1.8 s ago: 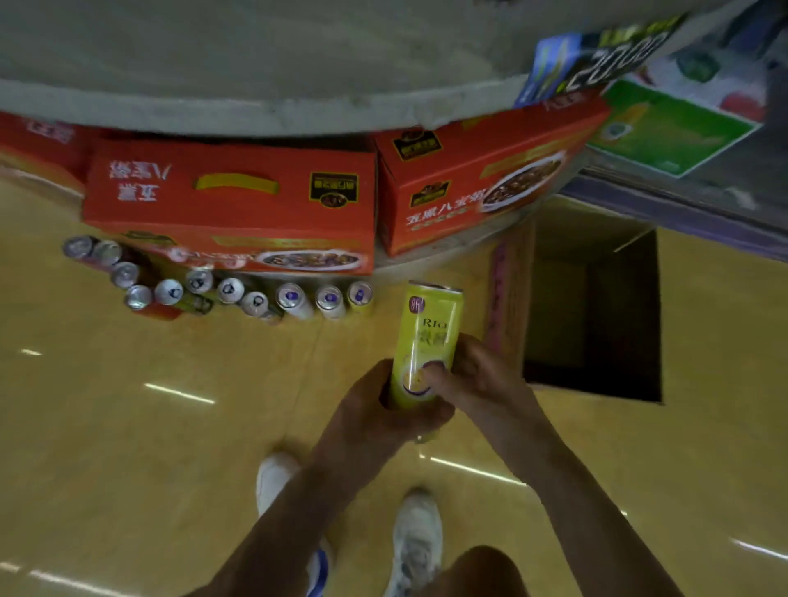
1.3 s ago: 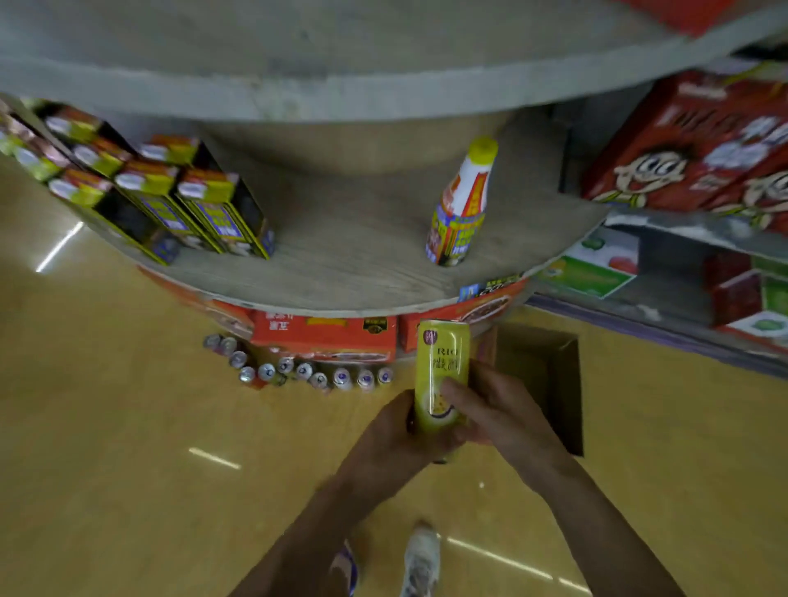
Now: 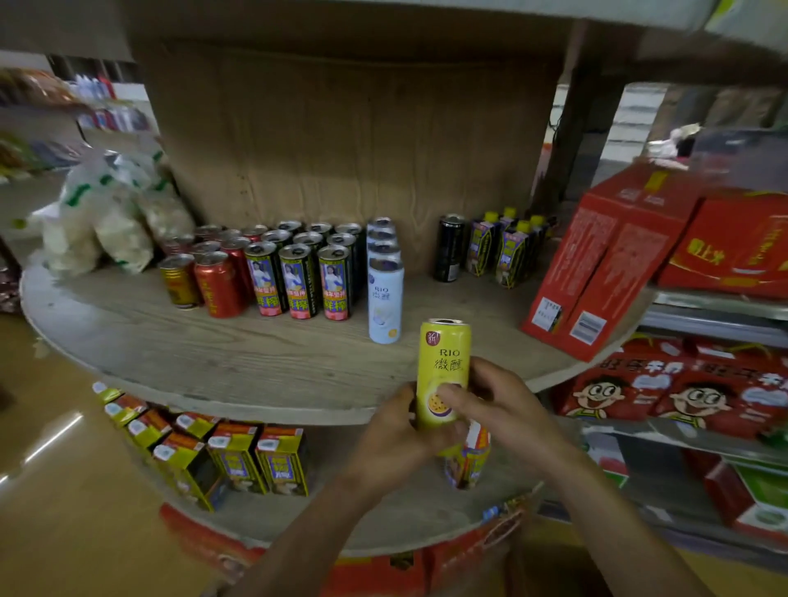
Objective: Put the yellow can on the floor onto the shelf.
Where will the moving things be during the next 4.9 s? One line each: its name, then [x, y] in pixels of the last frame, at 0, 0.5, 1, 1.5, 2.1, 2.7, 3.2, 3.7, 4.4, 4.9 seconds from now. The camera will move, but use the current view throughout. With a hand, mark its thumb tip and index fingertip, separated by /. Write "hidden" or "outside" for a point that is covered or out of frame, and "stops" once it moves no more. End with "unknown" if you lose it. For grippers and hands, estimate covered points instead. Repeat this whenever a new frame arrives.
yellow RIO can: [442, 375] [462, 304] [446, 281] [432, 260] [418, 245] [416, 245] [418, 246] [421, 246] [417, 252] [417, 252]
left hand: [464, 426]/[448, 395] [469, 352]/[465, 325] [449, 316]/[428, 299] [436, 288]/[418, 276] [426, 275]/[403, 261] [424, 271]/[394, 257] [426, 284]/[397, 259] [439, 280]/[402, 260] [431, 354]/[430, 323] [409, 488]/[406, 468]
right hand: [439, 387]/[436, 373] [453, 327]/[451, 306] [437, 304]/[437, 279] [426, 291]/[426, 270] [411, 269]/[415, 262] [413, 271]/[417, 273] [430, 285]/[415, 276] [432, 287]/[420, 272] [448, 346]/[436, 334] [435, 490]/[427, 472]

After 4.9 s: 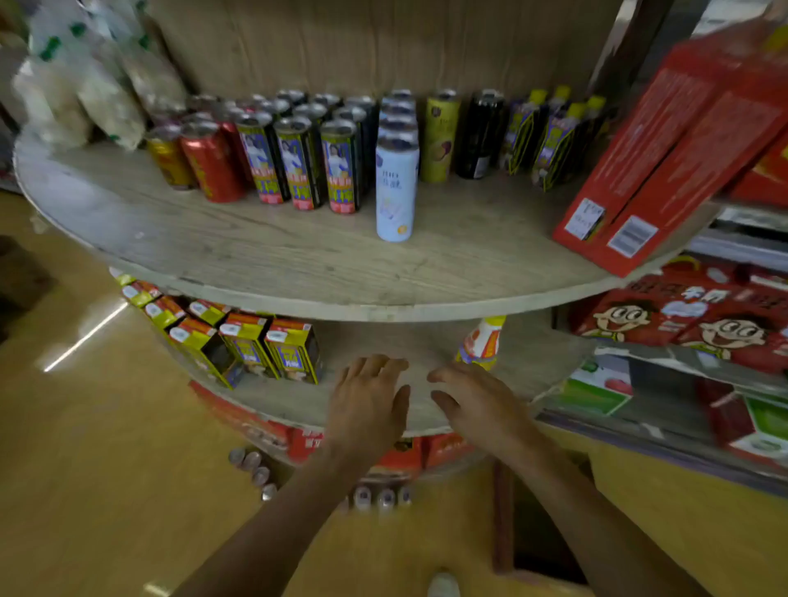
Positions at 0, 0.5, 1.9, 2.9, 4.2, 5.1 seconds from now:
yellow RIO can: [405, 497] [405, 497] [408, 500] [419, 508] [429, 506] [485, 485]
left hand: [405, 385]/[405, 366] [406, 501]/[402, 468] [400, 520]/[393, 494] [420, 525]/[423, 508] [441, 530]/[433, 521] [513, 528]/[489, 512]
right hand: [432, 388]/[427, 372] [434, 494]/[428, 470] [410, 504]/[403, 488] [421, 493]/[413, 478] [432, 502]/[424, 496] [494, 466]/[481, 464]

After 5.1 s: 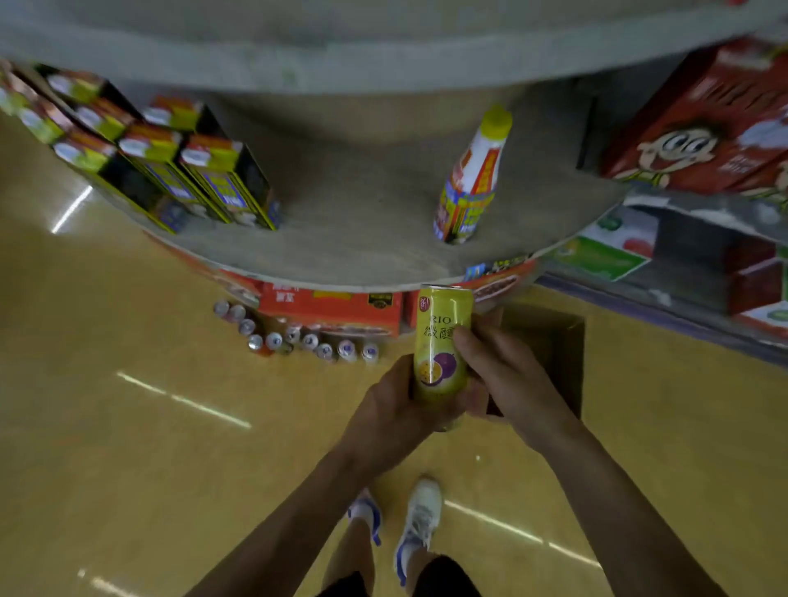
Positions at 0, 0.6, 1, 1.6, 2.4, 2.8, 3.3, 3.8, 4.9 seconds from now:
yellow RIO can: [442, 347] outside hidden outside outside outside outside outside outside
left hand: [467, 396]/[444, 377] [415, 212]/[395, 180] outside outside outside outside outside outside [238, 112]/[251, 72]
right hand: [453, 325]/[437, 323] [383, 64]/[362, 50] outside outside outside outside outside outside [324, 98]/[328, 73]

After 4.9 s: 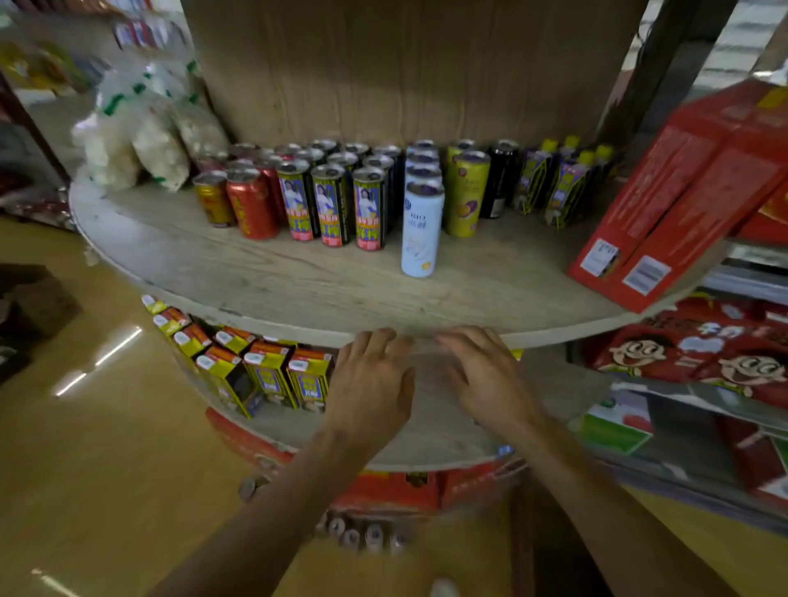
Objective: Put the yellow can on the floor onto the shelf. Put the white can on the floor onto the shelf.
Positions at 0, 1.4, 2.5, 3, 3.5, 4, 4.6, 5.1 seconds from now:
white strawberry RIO can: [399, 539] [399, 539] [395, 575] [402, 570] [404, 567] [406, 552] [442, 559] [510, 507]
left hand: [407, 374]/[405, 349] [395, 563]/[388, 535] [392, 581]/[383, 547] [414, 568]/[400, 547] [420, 555]/[410, 543] [437, 569]/[425, 565] outside [496, 553]/[470, 539]
right hand: [448, 365]/[440, 346] [410, 563]/[411, 542] [399, 553]/[398, 535] [403, 536]/[399, 522] [408, 537]/[401, 522] [422, 546]/[418, 542] [449, 591]/[445, 583] [468, 508]/[464, 491]

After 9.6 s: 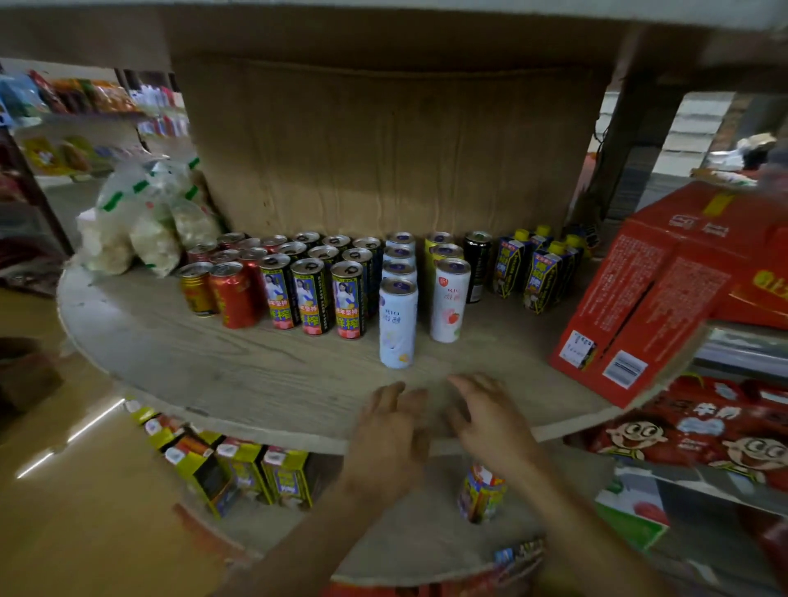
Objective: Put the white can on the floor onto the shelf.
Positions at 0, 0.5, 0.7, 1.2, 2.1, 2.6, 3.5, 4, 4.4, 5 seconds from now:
left hand: [422, 437]/[422, 399] [348, 574]/[349, 526] outside/[333, 588] outside outside outside outside outside outside outside
right hand: [452, 408]/[448, 373] [395, 565]/[397, 532] outside/[380, 576] outside outside outside outside outside outside outside

